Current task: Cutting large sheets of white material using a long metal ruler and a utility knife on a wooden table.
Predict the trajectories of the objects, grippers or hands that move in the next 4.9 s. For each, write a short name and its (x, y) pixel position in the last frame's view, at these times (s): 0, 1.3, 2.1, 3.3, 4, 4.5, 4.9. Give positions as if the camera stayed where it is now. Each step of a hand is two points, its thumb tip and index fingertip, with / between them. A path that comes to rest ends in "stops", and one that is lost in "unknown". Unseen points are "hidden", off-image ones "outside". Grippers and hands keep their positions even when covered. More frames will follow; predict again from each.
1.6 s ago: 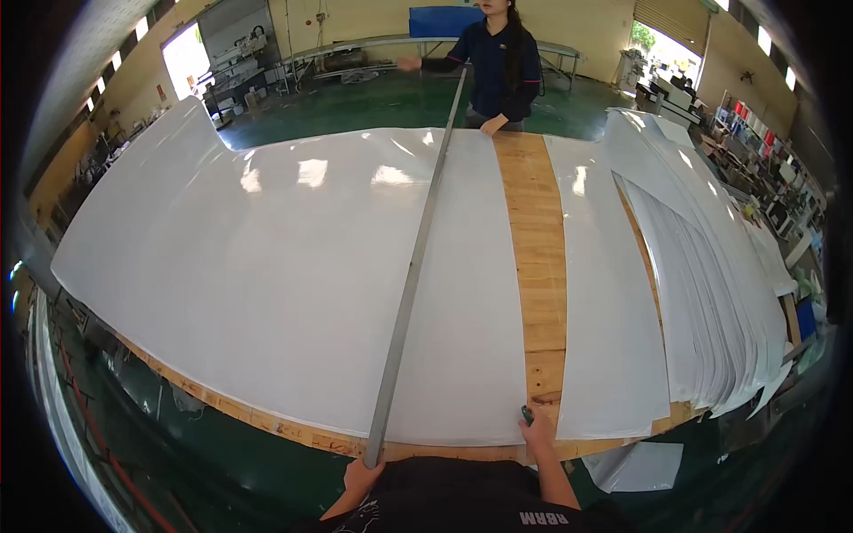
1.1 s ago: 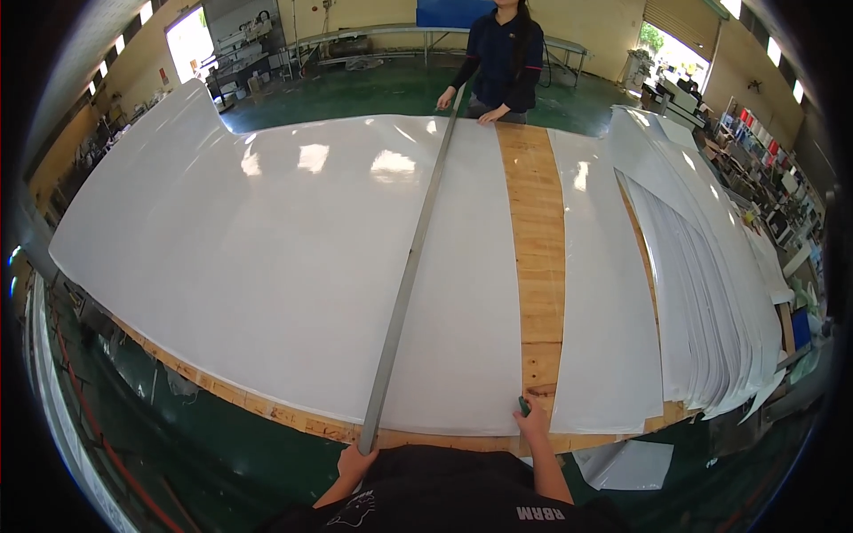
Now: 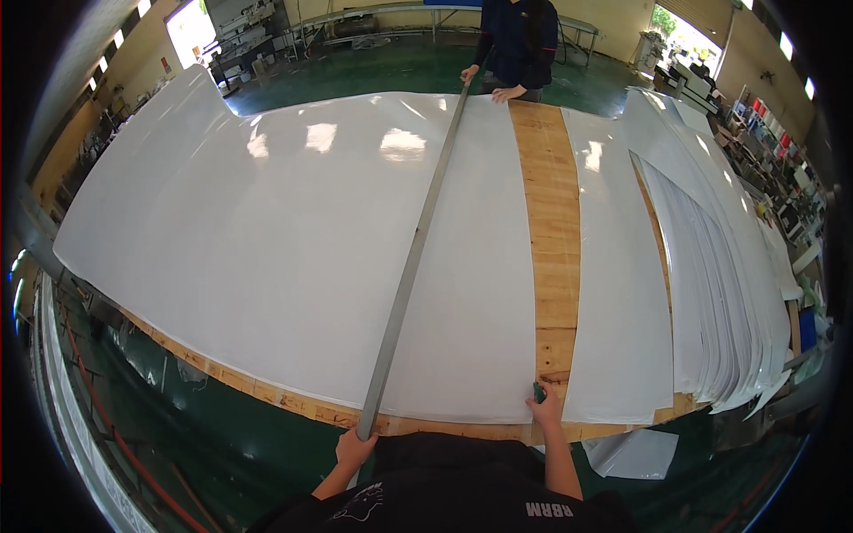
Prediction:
long metal ruler: (418, 240) (413, 236) (408, 236) (416, 240) (403, 259) (397, 260) (411, 263)
left hand: (377, 435)/(365, 432) (368, 433)/(354, 432) (354, 430)/(339, 429) (374, 432)/(360, 433) (369, 431)/(347, 434) (377, 440)/(359, 429) (394, 447)/(384, 439)

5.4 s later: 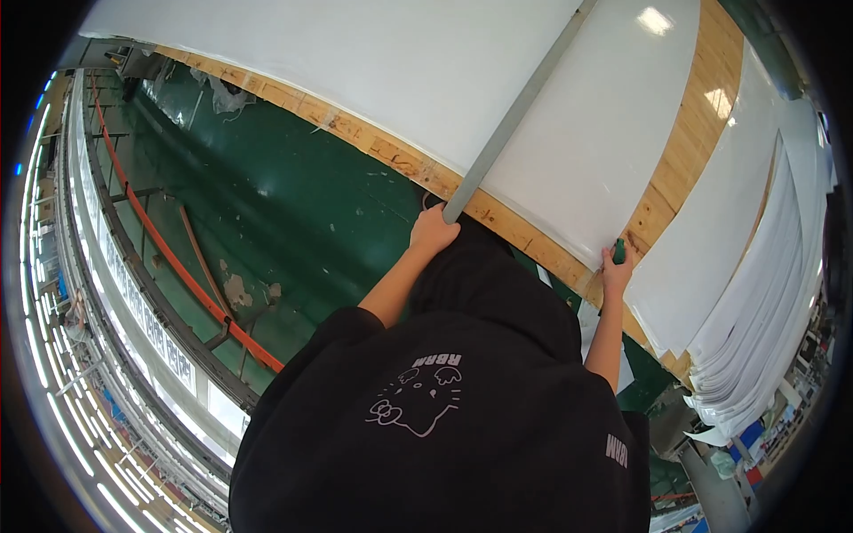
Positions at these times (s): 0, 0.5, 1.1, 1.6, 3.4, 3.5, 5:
long metal ruler: (564, 40) (476, 77) (526, 94) (569, 28) (561, 22) (559, 25) (567, 20)
green utility knife: (618, 252) (620, 256) (618, 258) (615, 251) (591, 261) (590, 260) (622, 257)
left hand: (452, 223)/(447, 209) (400, 196)/(389, 180) (450, 226)/(440, 221) (452, 224)/(441, 216) (462, 198)/(442, 185) (460, 200)/(440, 188) (438, 220)/(428, 211)
right hand: (603, 248)/(619, 244) (607, 250)/(620, 244) (606, 252)/(617, 248) (599, 253)/(616, 247) (583, 264)/(593, 265) (583, 265)/(593, 265) (612, 257)/(617, 257)

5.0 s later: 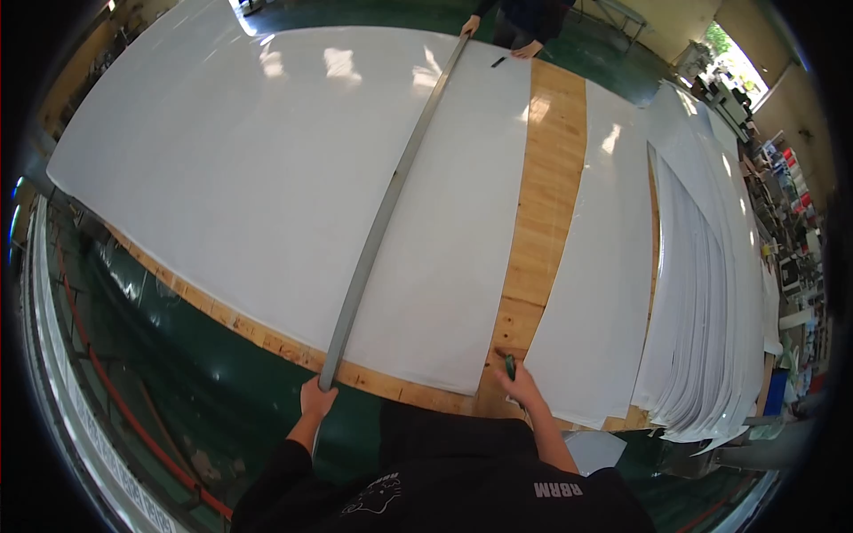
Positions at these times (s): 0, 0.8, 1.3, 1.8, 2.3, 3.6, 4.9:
green utility knife: (510, 368) (608, 295) (512, 276) (529, 308) (549, 335) (526, 332) (531, 335)
right hand: (498, 372)/(508, 369) (611, 314)/(606, 311) (518, 272)/(506, 262) (545, 290)/(523, 305) (561, 324)/(544, 332) (524, 329)/(530, 333) (528, 333)/(532, 341)

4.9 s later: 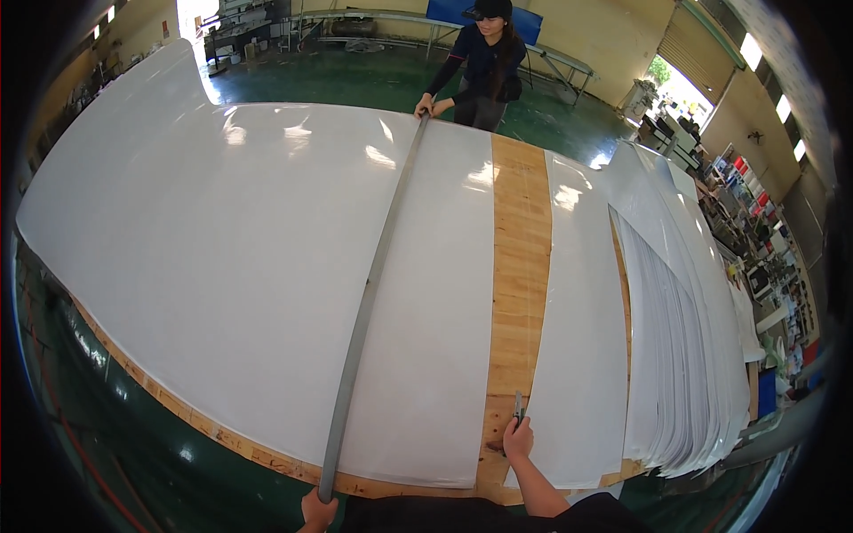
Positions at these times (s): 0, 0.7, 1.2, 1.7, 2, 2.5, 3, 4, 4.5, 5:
long metal ruler: (369, 292) (377, 295) (398, 311) (405, 317) (402, 311) (388, 293) (377, 289) (364, 303) (364, 306) (368, 296)
green utility knife: (517, 420) (472, 333) (415, 232) (416, 234) (411, 254) (400, 313) (386, 387) (362, 483) (359, 491) (390, 469)
left hand: (335, 500)/(325, 496) (341, 506)/(331, 502) (353, 518)/(340, 514) (356, 525)/(341, 511) (356, 521)/(342, 507) (354, 504)/(344, 501) (350, 501)/(341, 495) (349, 488)/(334, 472) stops
right hand: (514, 419)/(519, 425) (468, 328)/(468, 335) (410, 222)/(414, 229) (412, 230)/(414, 238) (405, 249)/(409, 258) (392, 305)/(399, 315) (375, 377)/(385, 388) (352, 479)/(364, 483) (351, 487)/(363, 499) (385, 466)/(394, 471)

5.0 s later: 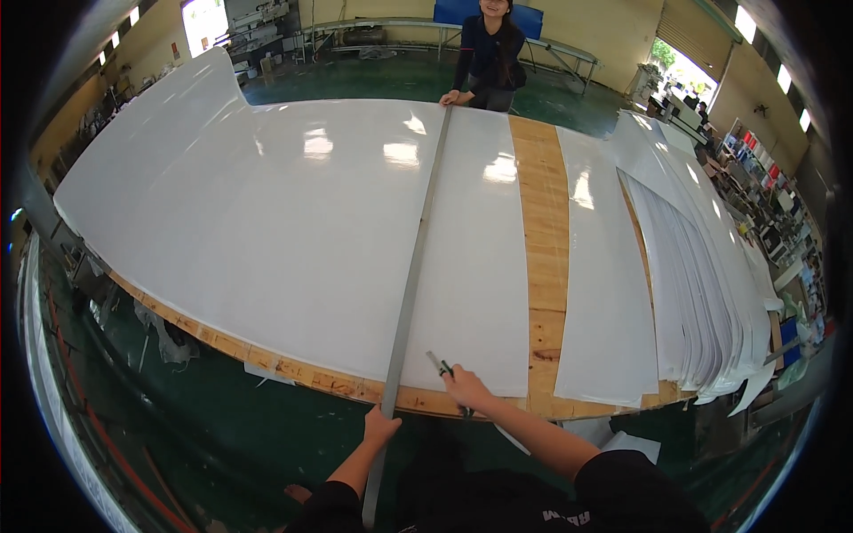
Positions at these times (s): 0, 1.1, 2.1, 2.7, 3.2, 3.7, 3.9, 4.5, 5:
long metal ruler: (422, 229) (437, 264) (426, 251) (423, 237) stops
green utility knife: (449, 378) (449, 195) (439, 261) (431, 326) (419, 393) (426, 436) (489, 431) (546, 407) (518, 355)
left hand: (400, 418)/(386, 406) (385, 439)/(387, 454) (381, 435)/(383, 451) (381, 414)/(387, 437) (377, 400)/(388, 426) (371, 397)/(375, 413) (371, 399)/(374, 413) (373, 405)/(376, 419) (383, 416)/(382, 430)
right hand: (445, 374)/(453, 382) (444, 189)/(448, 198) (433, 254)/(438, 265) (424, 318)/(432, 329) (413, 386)/(423, 395) (422, 428)/(432, 436) (489, 429)/(491, 436) (548, 404)/(544, 410) (518, 356)/(518, 349)

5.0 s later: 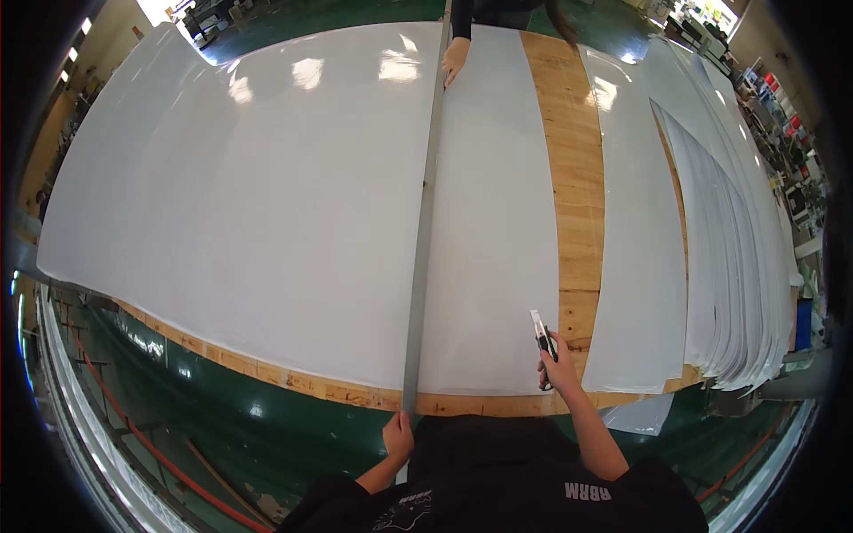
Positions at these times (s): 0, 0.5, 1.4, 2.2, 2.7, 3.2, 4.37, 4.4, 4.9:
long metal ruler: (428, 195) (428, 190) (433, 200) (436, 203) (436, 212) (428, 191) (429, 206) (429, 207) (426, 236)
green utility knife: (545, 346) (471, 178) (466, 119) (463, 113) (461, 131) (455, 196) (434, 394) (433, 397) (522, 427)
left hand: (403, 412)/(404, 421) (414, 428)/(408, 437) (417, 441)/(412, 451) (416, 443)/(413, 449) (417, 457)/(412, 460) (418, 431)/(412, 439) (396, 398)/(403, 409) (395, 397)/(401, 407) (412, 401)/(384, 390)
right hand: (545, 349)/(545, 338) (470, 179)/(470, 163) (462, 123)/(471, 112) (461, 109)/(462, 103) (457, 126)/(454, 119) (452, 189)/(446, 180) (435, 399)/(431, 373) (434, 402)/(429, 376) (515, 435)/(522, 421)

